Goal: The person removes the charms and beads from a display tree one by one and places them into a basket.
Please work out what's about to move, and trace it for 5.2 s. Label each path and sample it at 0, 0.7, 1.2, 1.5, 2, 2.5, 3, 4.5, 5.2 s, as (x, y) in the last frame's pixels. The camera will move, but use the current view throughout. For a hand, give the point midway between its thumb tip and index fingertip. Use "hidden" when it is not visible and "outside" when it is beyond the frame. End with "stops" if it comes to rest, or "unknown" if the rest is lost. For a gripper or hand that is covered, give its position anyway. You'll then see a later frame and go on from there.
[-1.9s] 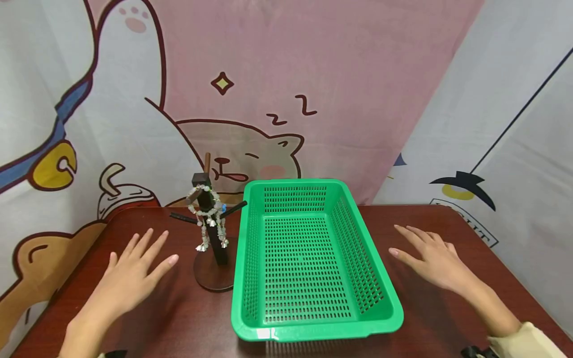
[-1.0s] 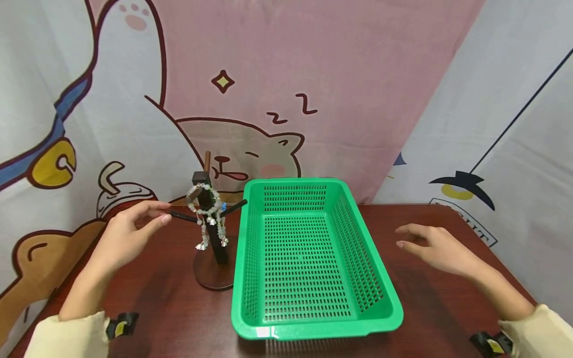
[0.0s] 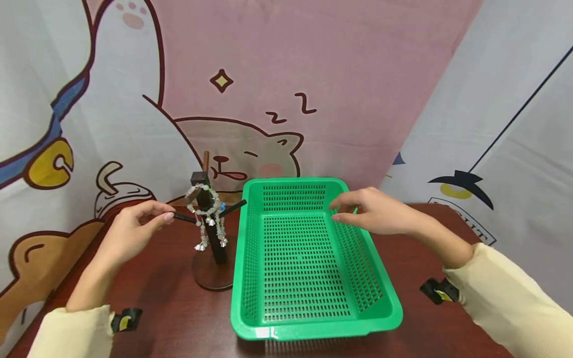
pale bead bracelet with silver charms: (202, 201) (202, 201) (202, 201) (202, 201) (202, 201) (202, 201) (202, 202) (198, 209) (193, 215)
right hand: (337, 217) (282, 226) (248, 223) (237, 212) (223, 201) (219, 198) (217, 201) (214, 204) (211, 211)

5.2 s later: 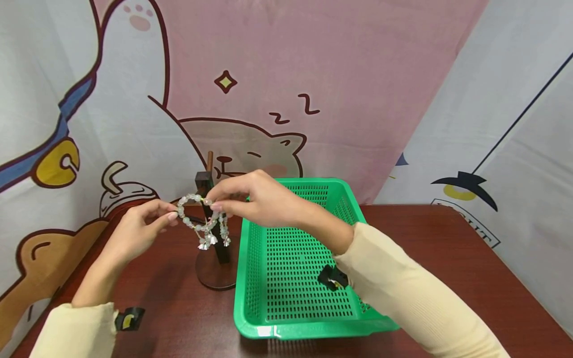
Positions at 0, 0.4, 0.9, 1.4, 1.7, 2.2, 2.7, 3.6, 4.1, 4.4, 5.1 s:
pale bead bracelet with silver charms: (197, 214) (221, 232) (255, 221) (273, 220) (276, 225) (280, 234) (276, 254) stops
right hand: (215, 210) (227, 215) (263, 209) (281, 210) (284, 215) (288, 227) (288, 226) (263, 228) (241, 234) (233, 235) (226, 237)

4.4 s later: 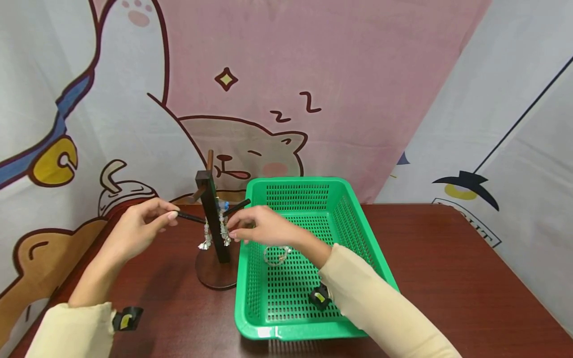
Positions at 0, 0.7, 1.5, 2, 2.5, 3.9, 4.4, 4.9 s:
pale bead bracelet with small pendant: (224, 224) (222, 224) (223, 222) (230, 220) (240, 213) (276, 215) (284, 222) (277, 236)
right hand: (234, 234) (227, 237) (229, 231) (236, 223) (246, 216) (283, 217) (289, 222) (295, 218)

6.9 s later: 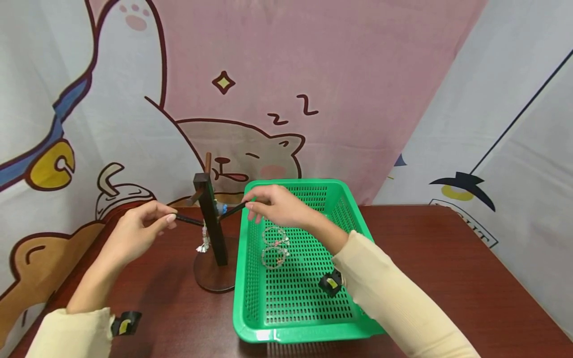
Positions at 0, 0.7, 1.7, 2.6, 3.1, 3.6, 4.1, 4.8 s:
blue charm keychain with gold clasp: (223, 208) (223, 208) (223, 208) (223, 208) (223, 208) (223, 208) (223, 208) (229, 221)
left hand: (181, 216) (179, 204) (203, 203) (187, 201) (172, 195) (171, 188) stops
right hand: (249, 207) (249, 207) (250, 208) (264, 212) (270, 218) (268, 223) (250, 215) (234, 215)

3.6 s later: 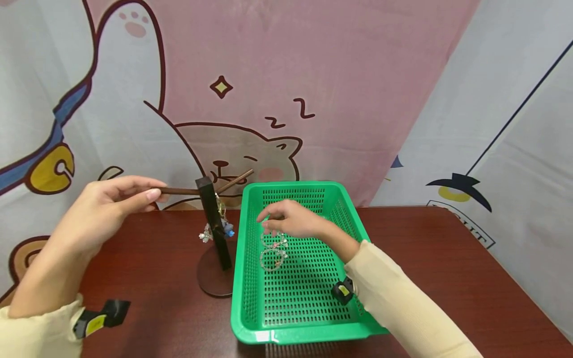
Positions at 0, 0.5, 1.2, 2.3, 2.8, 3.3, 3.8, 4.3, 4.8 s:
blue charm keychain with gold clasp: (227, 222) (227, 222) (225, 223) (229, 220) (237, 212) (247, 204) (257, 199) (266, 201) (280, 212)
right hand: (266, 224) (247, 217) (231, 217) (240, 221) (248, 214) (259, 206) (267, 200) (276, 195) (286, 207)

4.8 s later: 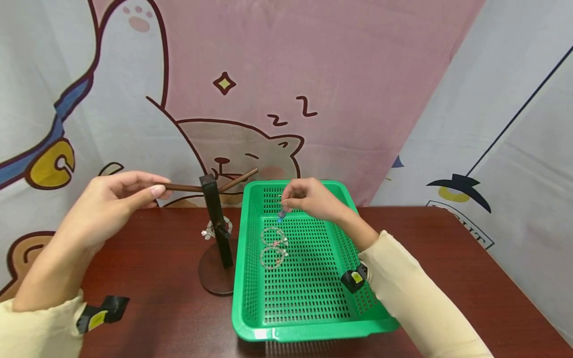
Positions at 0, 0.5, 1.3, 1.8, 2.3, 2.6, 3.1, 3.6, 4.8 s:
blue charm keychain with gold clasp: (284, 209) (287, 226) (283, 245) stops
left hand: (172, 187) (172, 187) (174, 188) (172, 187) (173, 187) (173, 186) (172, 186) (179, 202) (229, 239)
right hand: (288, 205) (294, 221) (294, 212) (285, 198) (269, 184) (265, 179) (261, 174) (262, 176) (266, 183)

